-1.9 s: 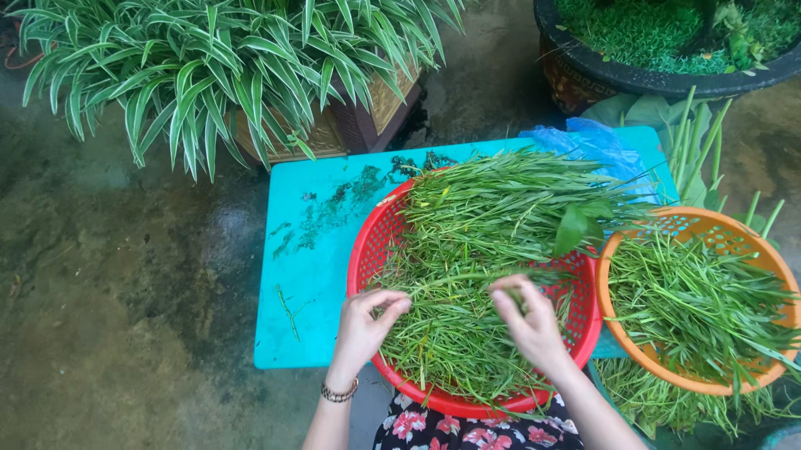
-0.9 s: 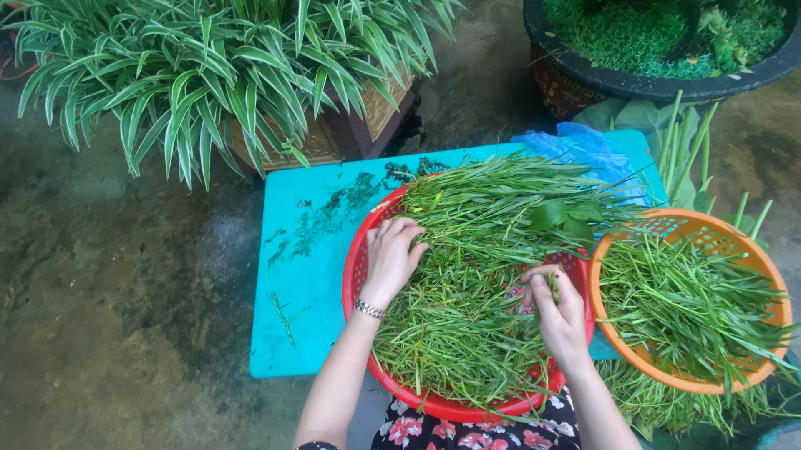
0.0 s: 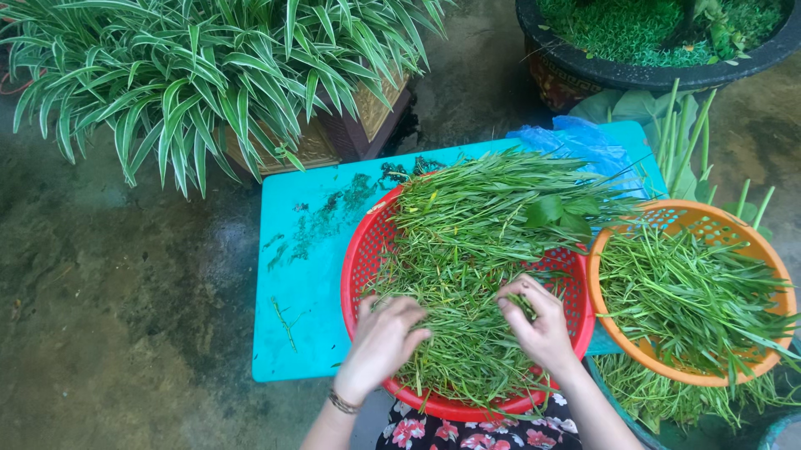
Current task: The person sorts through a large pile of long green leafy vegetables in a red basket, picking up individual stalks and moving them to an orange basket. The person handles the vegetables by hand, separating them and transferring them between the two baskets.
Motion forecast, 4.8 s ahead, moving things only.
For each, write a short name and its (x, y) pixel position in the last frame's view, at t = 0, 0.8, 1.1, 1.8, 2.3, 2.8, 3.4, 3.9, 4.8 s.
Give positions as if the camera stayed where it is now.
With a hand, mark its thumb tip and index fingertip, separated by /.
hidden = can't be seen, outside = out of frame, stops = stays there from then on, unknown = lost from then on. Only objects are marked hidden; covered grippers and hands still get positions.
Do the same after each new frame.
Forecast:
bunch of green leafy stalks: (532, 306) (526, 310) (511, 311) (545, 310) (526, 318) (512, 316) (544, 321) (546, 323) (516, 311)
left hand: (429, 329)/(423, 312) (407, 263)/(402, 262) (422, 307)/(417, 305) (441, 243)/(438, 229) (428, 315)/(430, 306) (432, 335)/(433, 327) (430, 236)/(428, 229) (443, 216)/(440, 211) (425, 312)/(425, 304)
right hand: (502, 303)/(501, 298) (491, 309)/(492, 299) (462, 316)/(447, 302) (535, 284)/(525, 289) (480, 322)/(475, 307) (473, 346)/(458, 317) (526, 308)/(519, 306) (536, 303)/(527, 305) (472, 326)/(454, 302)

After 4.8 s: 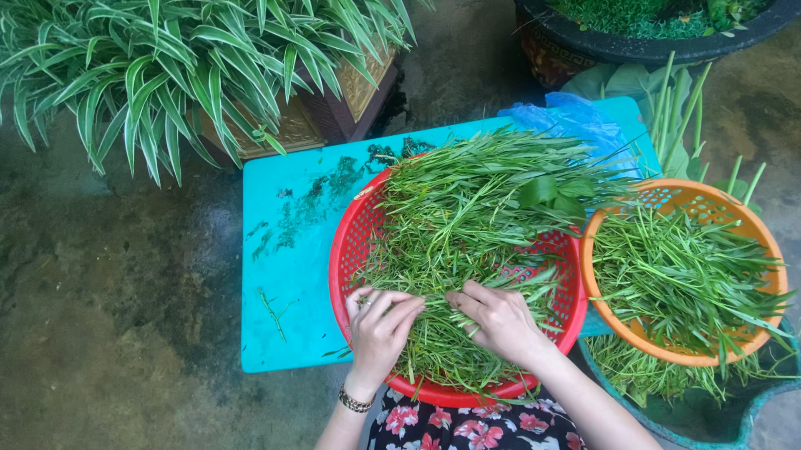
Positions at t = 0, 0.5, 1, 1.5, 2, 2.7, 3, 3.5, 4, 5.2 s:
bunch of green leafy stalks: (513, 306) (538, 299) (539, 304) (520, 313) (727, 279) (699, 276) hidden hidden hidden hidden
bunch of green leafy stalks: hidden hidden hidden hidden hidden (473, 204) (473, 247) (501, 272) (488, 291) (519, 307)
left hand: (420, 310)/(420, 302) (420, 293)/(410, 272) (430, 261)/(427, 261) (454, 316)/(452, 316) (428, 247)/(423, 244) (420, 241)/(416, 238) (416, 285)/(413, 283) (435, 314)/(433, 312) (414, 325)/(414, 323) (433, 332)/(428, 326)
right hand: (468, 322)/(450, 298) (521, 284)/(517, 277) (521, 287)/(519, 286) (475, 320)/(472, 305) (658, 244)/(677, 236) (675, 251)/(679, 249) (522, 288)/(524, 277) (461, 307)/(460, 302) (501, 303)/(500, 293) (476, 318)/(468, 307)

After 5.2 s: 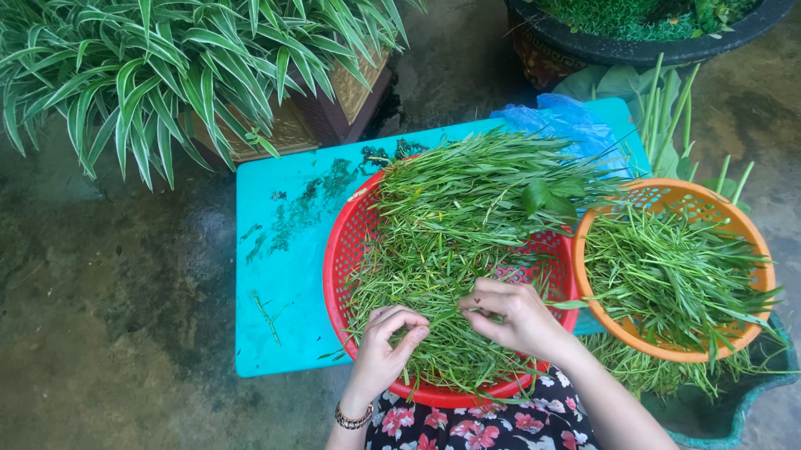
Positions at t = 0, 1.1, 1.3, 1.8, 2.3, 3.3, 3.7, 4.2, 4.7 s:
bunch of green leafy stalks: (513, 306) (618, 304) (526, 301) (491, 321) (544, 317) (506, 306) (478, 307) (474, 312) (477, 319)
long green leafy stalk: hidden hidden hidden hidden hidden (429, 236) (425, 228) (445, 244) (468, 256)
left hand: (429, 331)/(424, 325) (396, 241)/(393, 242) (400, 293)/(397, 292) (422, 339)/(415, 336) (390, 214)/(392, 207) (371, 281)/(373, 284) (372, 269)/(381, 271) (387, 275)/(389, 275) (403, 284)/(405, 287)
right hand: (471, 317)/(463, 306) (642, 274)/(633, 280) (521, 290)/(511, 285) (440, 330)/(437, 323) (558, 297)/(544, 296) (472, 304)/(472, 296) (418, 310)/(410, 298) (418, 309)/(417, 301) (420, 325)/(420, 314)

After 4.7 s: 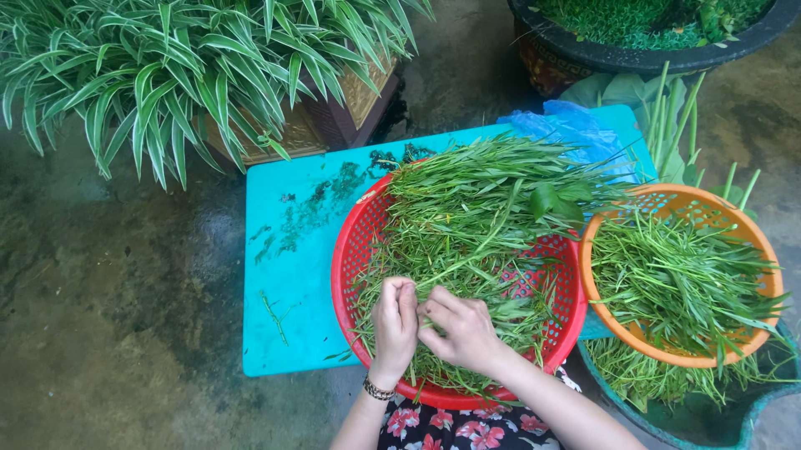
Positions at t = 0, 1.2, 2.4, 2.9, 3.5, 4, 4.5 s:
bunch of green leafy stalks: (482, 319) (622, 300) (528, 283) (514, 291) (533, 291) (522, 290) (543, 299)
left hand: (408, 284)/(410, 287) (402, 238)/(403, 231) (426, 275)/(426, 269) (442, 306)/(441, 299) (423, 237)/(411, 240) (450, 281)/(444, 281) (419, 254)/(415, 252)
right hand: (424, 324)/(425, 314) (696, 285)/(679, 294) (483, 275)/(477, 259) (462, 302)/(459, 292) (514, 274)/(515, 268) (470, 285)/(462, 269) (523, 273)/(517, 272)

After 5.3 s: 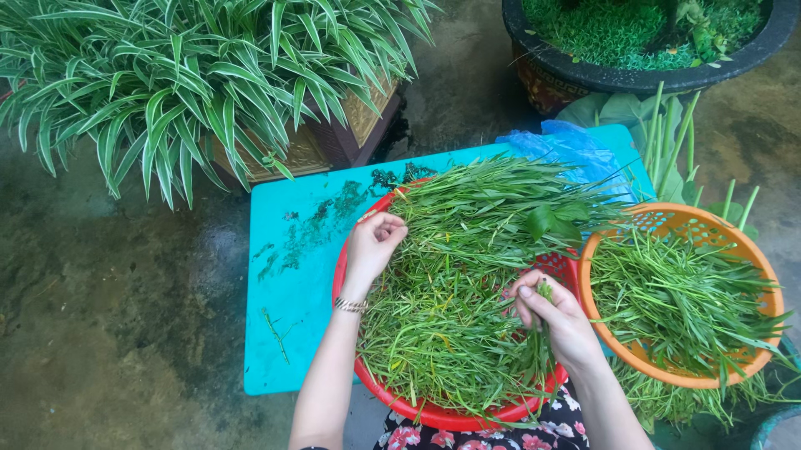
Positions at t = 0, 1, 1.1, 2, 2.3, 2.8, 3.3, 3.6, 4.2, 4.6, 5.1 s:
bunch of green leafy stalks: (538, 325) (515, 335) (514, 345) (723, 291) (711, 291) hidden hidden hidden hidden hidden hidden
bunch of green leafy stalks: hidden hidden hidden hidden hidden (480, 267) (487, 322) (499, 333) (522, 282) (551, 292) (522, 306)
left hand: (405, 233)/(401, 227) (442, 283)/(446, 279) (434, 282)/(437, 277) (431, 237)/(432, 227) (438, 235)/(435, 231) (454, 290)/(455, 274) (450, 326)/(450, 312) (471, 351)/(469, 344) (457, 366)/(454, 353) (443, 323)/(437, 307) (420, 253)/(420, 245)
right hand: (525, 289)/(514, 295) (460, 334)/(478, 338) (459, 355)/(472, 353) (652, 261)/(666, 255) (606, 291)/(628, 243) (504, 304)/(501, 280) (497, 330)/(494, 316) (485, 360)/(479, 339) (515, 280)/(518, 271) (544, 288)/(536, 288) (510, 311)/(502, 311)

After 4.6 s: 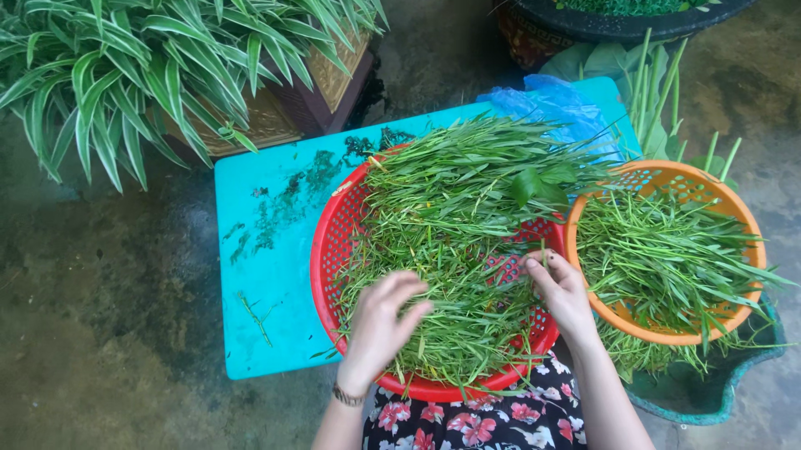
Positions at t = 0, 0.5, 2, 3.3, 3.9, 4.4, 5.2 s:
bunch of green leafy stalks: (538, 269) (510, 285) (495, 290) (518, 281) (492, 286) (478, 302) (479, 291)
left hand: (429, 308)/(423, 291) (404, 235)/(404, 227) (437, 307)/(442, 288) (456, 319)/(458, 313) (456, 324)/(457, 318) (461, 321)/(461, 314) (443, 304)/(442, 307)
right hand: (532, 265)/(524, 265) (497, 290)/(489, 291) (505, 316)/(503, 320) (505, 290)/(495, 278) (476, 301)/(473, 293) (472, 311)/(469, 299) (465, 303)/(459, 289)

